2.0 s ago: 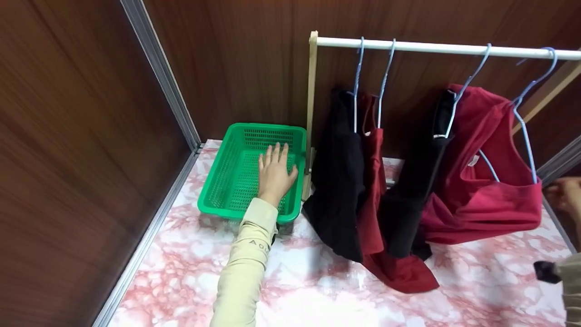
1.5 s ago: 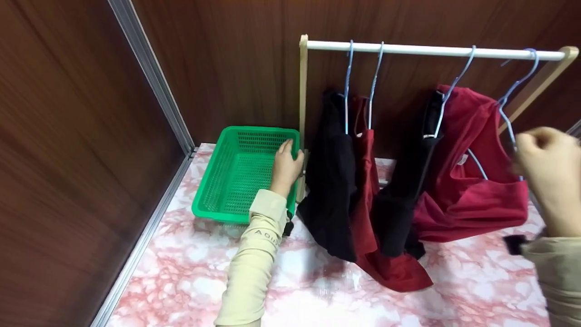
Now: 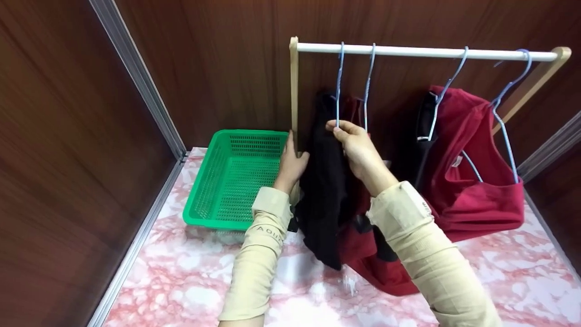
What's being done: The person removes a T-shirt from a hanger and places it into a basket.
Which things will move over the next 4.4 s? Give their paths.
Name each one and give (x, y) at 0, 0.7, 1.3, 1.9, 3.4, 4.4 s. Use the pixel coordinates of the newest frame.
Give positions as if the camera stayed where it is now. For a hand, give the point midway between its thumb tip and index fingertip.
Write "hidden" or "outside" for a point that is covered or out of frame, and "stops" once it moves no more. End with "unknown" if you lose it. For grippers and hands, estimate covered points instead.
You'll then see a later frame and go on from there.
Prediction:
black T-shirt: (323, 186) (332, 183) (332, 186) (328, 199) (334, 220) (336, 222)
light blue hanger: (338, 94) (342, 91) (344, 99) (344, 139) (351, 198) (353, 202)
left hand: (303, 137) (303, 140) (300, 137) (304, 132) (333, 156) (286, 151)
right hand: (334, 123) (345, 118) (349, 134) (350, 174) (351, 194) (370, 212)

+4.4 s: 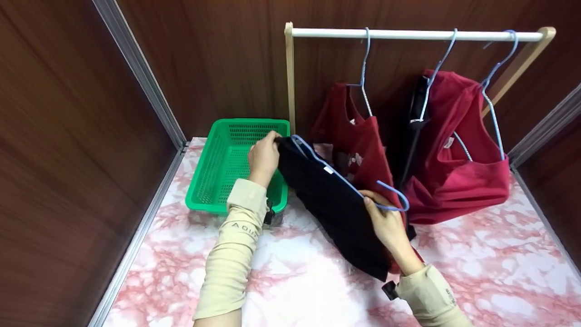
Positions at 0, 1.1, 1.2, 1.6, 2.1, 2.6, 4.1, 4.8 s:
black T-shirt: (334, 205) (334, 206) (332, 205) (329, 210) (325, 217) (323, 209) (319, 222) (317, 225)
light blue hanger: (350, 184) (344, 159) (342, 158) (334, 151) (334, 148) (334, 146) (327, 138) (321, 123)
left hand: (284, 137) (308, 165) (309, 166) (332, 181) (336, 191) (331, 179) (323, 193) (318, 206)
right hand: (365, 192) (354, 171) (353, 170) (342, 160) (343, 157) (339, 157) (331, 148) (324, 125)

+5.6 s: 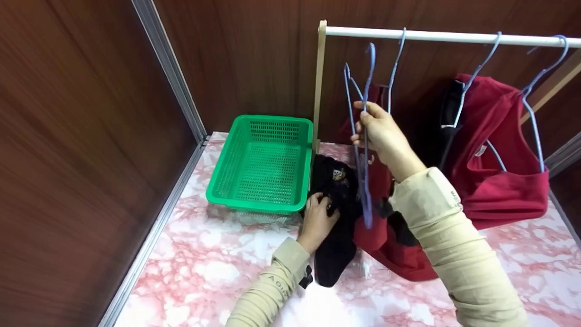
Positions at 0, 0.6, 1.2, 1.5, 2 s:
light blue hanger: (362, 127) (359, 113) (350, 114) (351, 115) (342, 109)
right hand: (362, 106) (360, 86) (351, 89) (353, 93) (359, 96)

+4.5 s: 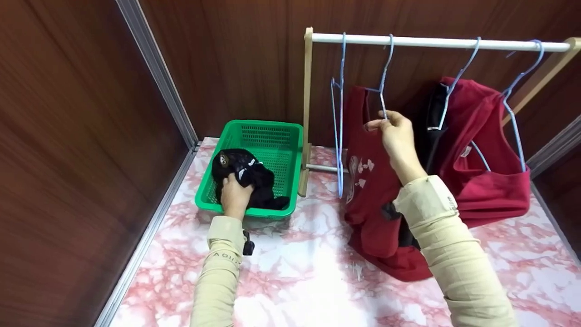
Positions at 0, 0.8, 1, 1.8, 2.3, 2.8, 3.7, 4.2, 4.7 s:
left hand: (248, 176) (252, 178) (250, 176) (210, 178) unknown

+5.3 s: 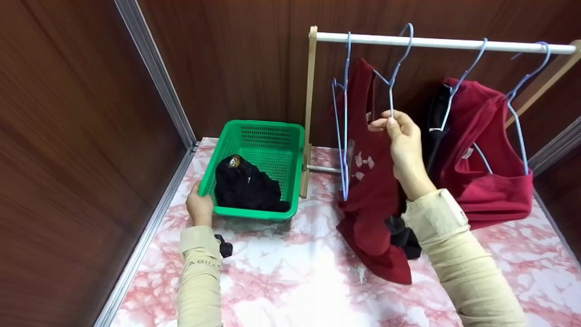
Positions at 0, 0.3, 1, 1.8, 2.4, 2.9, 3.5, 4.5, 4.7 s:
dark red printed T-shirt: (374, 183) (370, 183) (371, 188) (368, 197) (362, 209) (363, 222) stops
light blue hanger: (390, 86) (393, 94) (401, 121) (403, 152) (392, 177) (376, 191) (378, 192) stops
left hand: (207, 186) (208, 186) (208, 185) (223, 166) (315, 157) (338, 156) (342, 163) (305, 150) (301, 152)
right hand: (390, 114) (392, 121) (401, 146) (404, 175) (396, 199) (387, 210) (387, 193) (393, 197) (395, 199)

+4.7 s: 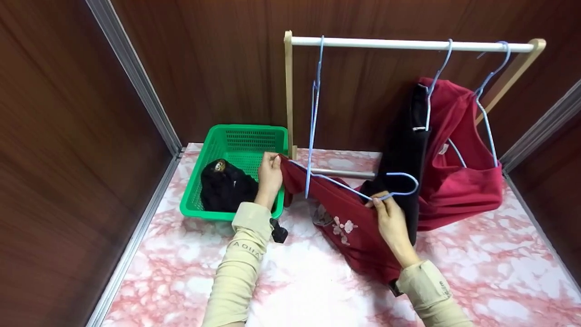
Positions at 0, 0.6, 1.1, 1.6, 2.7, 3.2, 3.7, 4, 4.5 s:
dark red printed T-shirt: (350, 221) (352, 222) (352, 224) (348, 230) (348, 236) stops
light blue hanger: (360, 193) (368, 176) (366, 163) (353, 161) (343, 162) (343, 157) (362, 142) (370, 131) (372, 133)
left hand: (284, 154) (303, 168) (331, 187) (363, 205) (354, 198) (352, 200) (350, 203) (346, 208) (340, 214)
right hand: (377, 196) (387, 184) (384, 172) (368, 169) (349, 181) (352, 176) (361, 149) (370, 138) (375, 123)

